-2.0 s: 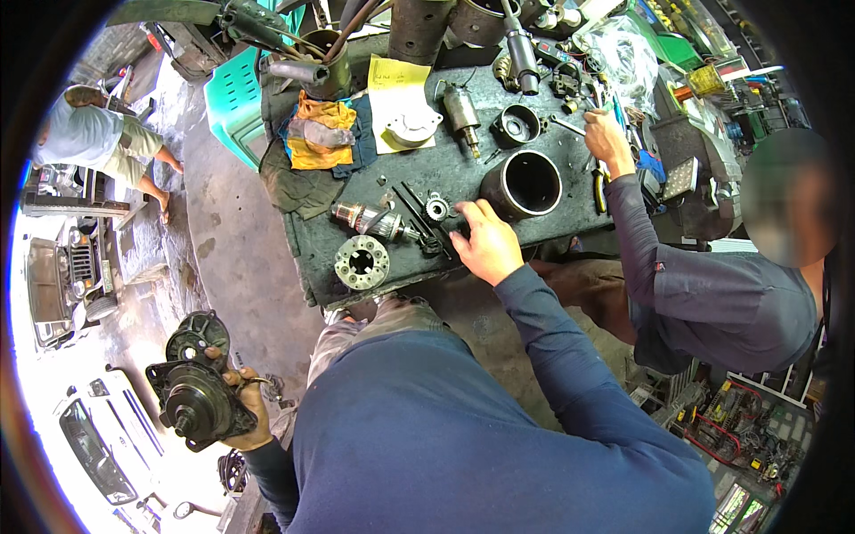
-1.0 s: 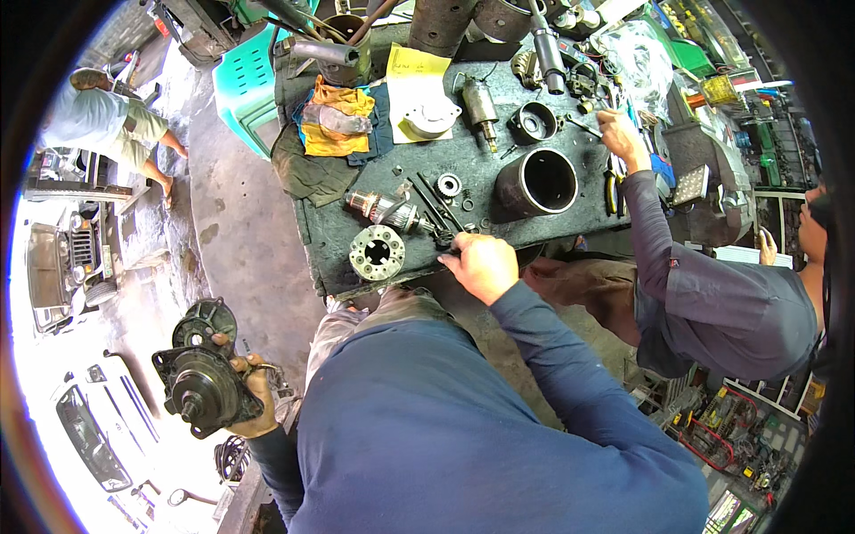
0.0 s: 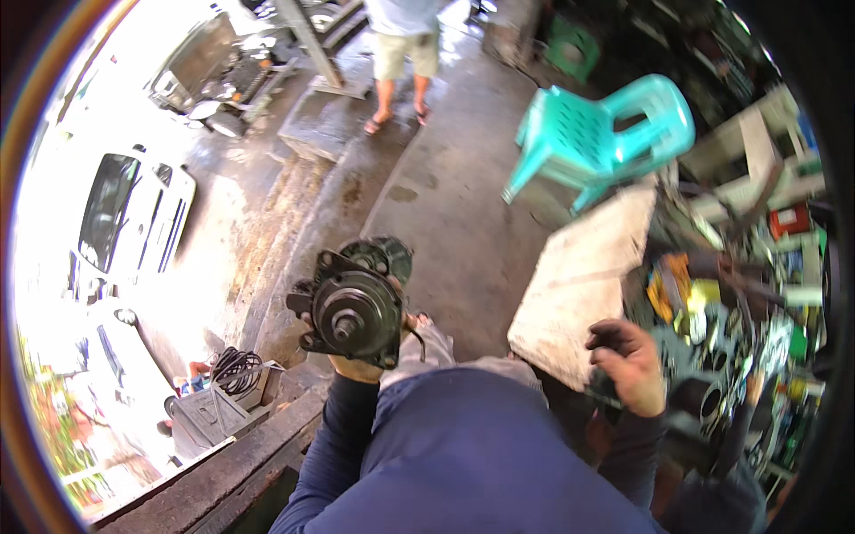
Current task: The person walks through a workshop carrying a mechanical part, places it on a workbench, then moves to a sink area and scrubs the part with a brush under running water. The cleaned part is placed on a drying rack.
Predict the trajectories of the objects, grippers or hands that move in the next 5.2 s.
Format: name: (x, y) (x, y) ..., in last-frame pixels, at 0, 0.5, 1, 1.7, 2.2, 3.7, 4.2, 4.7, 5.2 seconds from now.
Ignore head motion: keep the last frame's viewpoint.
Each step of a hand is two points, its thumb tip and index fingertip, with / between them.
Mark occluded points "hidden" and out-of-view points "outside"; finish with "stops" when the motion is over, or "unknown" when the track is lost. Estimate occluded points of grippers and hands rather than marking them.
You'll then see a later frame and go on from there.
starter motor housing: (350, 314) (219, 296) (167, 252) (178, 192) (191, 162) (255, 50) (283, 24) (313, 3) outside
round ribbed metal end cover: (381, 260) (213, 248) (164, 221) (178, 177) (194, 150) (262, 44) (290, 19) outside outside
small black forked lever: (604, 339) (477, 245) (388, 124) (335, 149) (293, 120) (307, 63) (342, 13) (350, 7) (358, 2)
left hand: (310, 310)/(361, 271) (199, 309)/(220, 264) (162, 255)/(169, 239) (174, 194)/(180, 188) (189, 163)/(193, 159) (251, 50)/(260, 48) (278, 25)/(287, 23) (309, 3)/(318, 3) outside
right hand: (597, 359)/(595, 337) (469, 256)/(478, 245) (380, 133)/(391, 134) (329, 153)/(338, 154) (289, 124)/(293, 125) (304, 63)/(309, 64) (338, 15)/(344, 14) outside outside/(361, 1)

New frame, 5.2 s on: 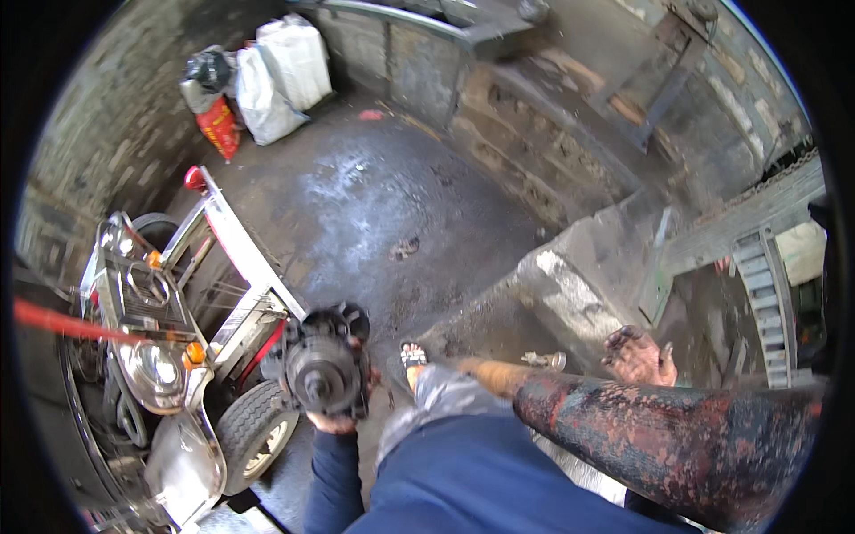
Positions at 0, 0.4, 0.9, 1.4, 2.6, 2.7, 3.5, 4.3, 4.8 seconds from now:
starter motor housing: (321, 372) (342, 170) (374, 88) (378, 12) outside stops
round ribbed metal end cover: (339, 323) (368, 152) (389, 84) hidden hidden hidden outside hidden hidden
small black forked lever: (619, 343) hidden hidden hidden hidden hidden hidden (443, 27) (438, 39)
left hand: (290, 368)/(326, 332) (313, 179)/(355, 171) (347, 95)/(382, 95) (357, 16)/(377, 18) outside outside outside (448, 21)/(450, 28) (439, 36)/(442, 40)
right hand: (672, 342)/(635, 332) (606, 363)/(595, 366) (495, 222)/(503, 227) (405, 16)/(410, 9) (411, 6)/(414, 7) (412, 8)/(414, 8) (436, 9)/(439, 11) (460, 52)/(461, 55) (467, 42)/(470, 44)

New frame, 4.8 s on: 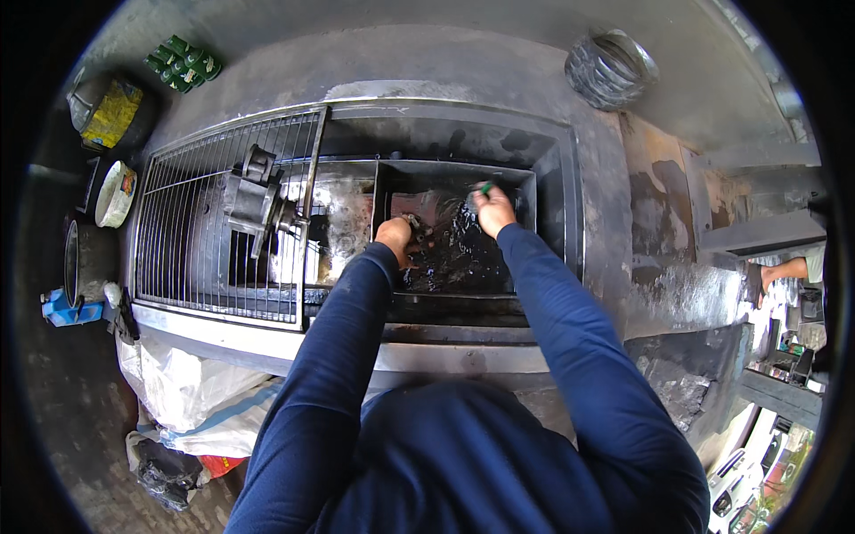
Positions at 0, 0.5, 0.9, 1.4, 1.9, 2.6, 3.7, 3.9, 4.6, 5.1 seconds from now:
small black forked lever: (413, 228) (425, 224) (425, 229) (425, 236) (418, 236) (418, 237) (427, 238) (425, 231) (419, 225) (418, 246)
green-handled brush: (482, 191) (454, 203) (494, 205) (441, 222) (464, 210) (471, 206) (441, 203) (499, 198) (492, 210) (432, 241)
left hand: (408, 217)/(420, 221) (413, 204)/(434, 221) (411, 214)/(424, 228) (419, 216)/(434, 225) (418, 253)/(416, 246) (430, 245)/(427, 233) (436, 244)/(440, 239) (427, 242)/(434, 235) (424, 235)/(426, 222) (413, 223)/(428, 220)
right hand: (475, 197)/(476, 190) (434, 222)/(437, 218) (477, 203)/(480, 208) (433, 226)/(435, 223) (443, 220)/(445, 218) (452, 218)/(454, 220) (438, 204)/(442, 203) (485, 189)/(488, 197) (472, 205)/(474, 204) (428, 245)/(428, 241)

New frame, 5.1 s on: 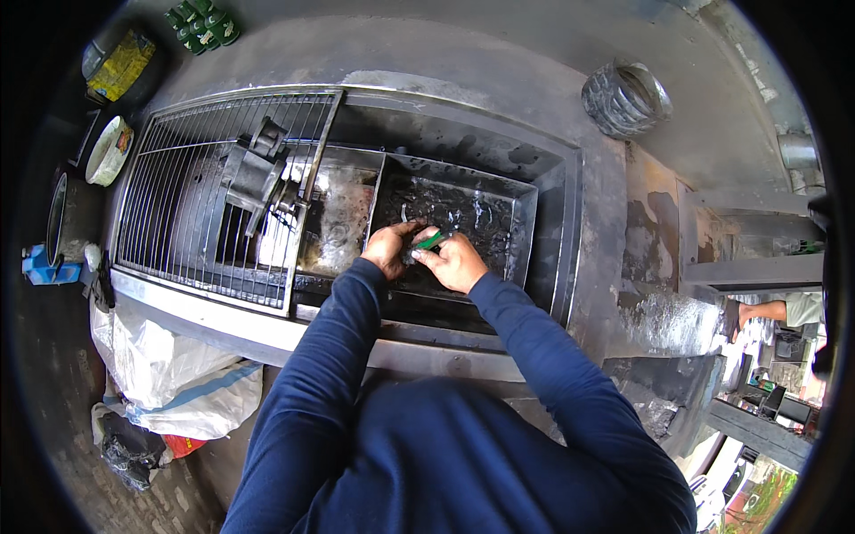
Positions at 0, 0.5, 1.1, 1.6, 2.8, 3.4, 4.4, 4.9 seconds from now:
round ribbed metal end cover: hidden hidden hidden hidden hidden hidden (252, 150) (287, 176)
small black forked lever: (412, 244) (410, 232) (413, 242) (413, 247) (346, 210) (324, 92) (314, 109) (314, 109)
green-handled brush: (430, 242) (449, 217) (446, 232) (450, 214) (513, 266) (528, 319) (513, 248) (509, 218)
left hand: (409, 220)/(425, 220) (397, 220)/(416, 215) (410, 233)/(420, 232) (411, 230)/(419, 231) (354, 219)/(348, 197) (315, 95)/(313, 93) (245, 177)/(261, 129) (237, 192)/(317, 132)
right hand: (423, 245)/(425, 240) (429, 226)/(429, 224) (438, 232)/(439, 225) (446, 218)/(449, 213) (491, 266)/(492, 264) (503, 307)/(507, 302) (488, 247)/(490, 242) (486, 220)/(485, 223)

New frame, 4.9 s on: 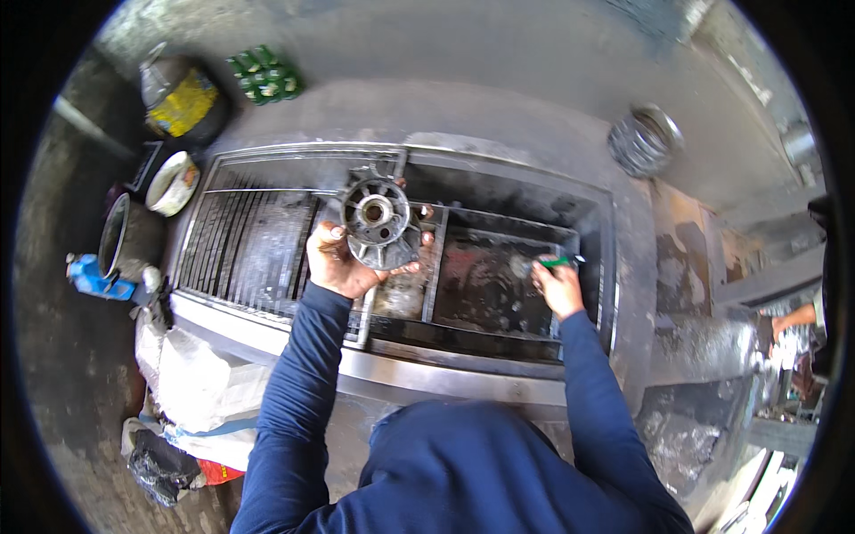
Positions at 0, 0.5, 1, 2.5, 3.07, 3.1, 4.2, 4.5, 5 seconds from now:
round ribbed metal end cover: (379, 222) (479, 279) (467, 289) (475, 282) (481, 289) (483, 290) (475, 287) stops
green-handled brush: (554, 262) (541, 262) (524, 267) (536, 252) (513, 257) (510, 261) (529, 262) (505, 278) (489, 284)
left hand: (338, 230)/(401, 187) (454, 246)/(496, 261) (451, 262)/(473, 271) (459, 256)/(484, 268) (468, 261)/(489, 269) (470, 262)/(492, 271) (462, 264)/(480, 269) (468, 255)/(490, 273) (466, 257)/(489, 278)
right hand: (535, 264)/(534, 267) (525, 263)/(523, 272) (505, 261)/(499, 267) (517, 252)/(517, 259) (496, 268)/(498, 264) (499, 267)/(500, 261) (510, 270)/(510, 271) (500, 281)/(501, 272) (492, 290)/(488, 279)

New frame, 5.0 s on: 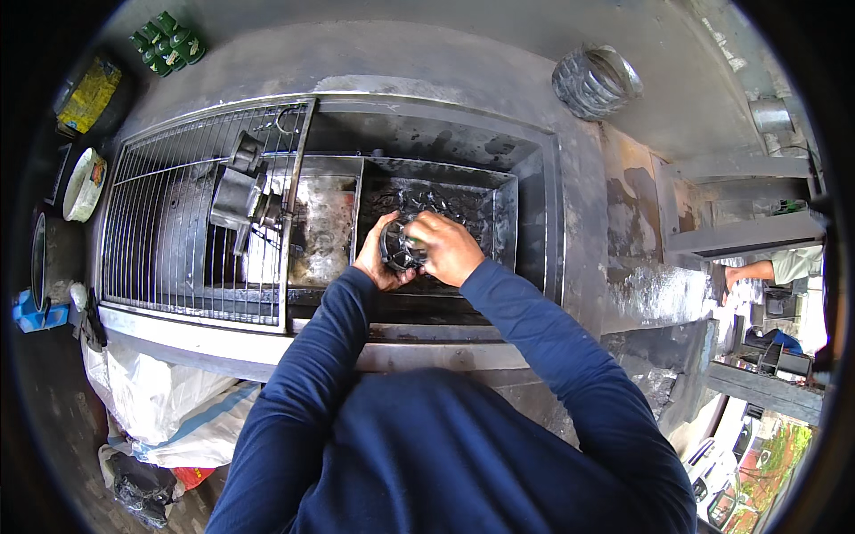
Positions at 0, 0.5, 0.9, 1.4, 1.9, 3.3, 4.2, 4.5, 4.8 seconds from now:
round ribbed metal end cover: (402, 244) (397, 239) (403, 227) (404, 250) (408, 235) (401, 232) (414, 219) (409, 223) (402, 235)
green-handled brush: (418, 240) (471, 227) (430, 226) (412, 258) (435, 199) (474, 228) (476, 210) (445, 205) (471, 219)
left hand: (390, 211)/(418, 232) (372, 210)/(399, 215) (375, 203)/(411, 211) (401, 213)/(422, 229) (399, 212)/(420, 228) (403, 234)/(394, 216) (417, 226)/(407, 215) (421, 237)/(407, 224) (404, 249)/(382, 226)
right hand: (422, 246)/(416, 236) (451, 223)/(448, 230) (416, 240)/(419, 238) (416, 252)/(404, 238) (424, 218)/(429, 213) (451, 225)/(449, 231) (450, 204)/(442, 208) (434, 201)/(429, 201) (447, 215)/(446, 217)

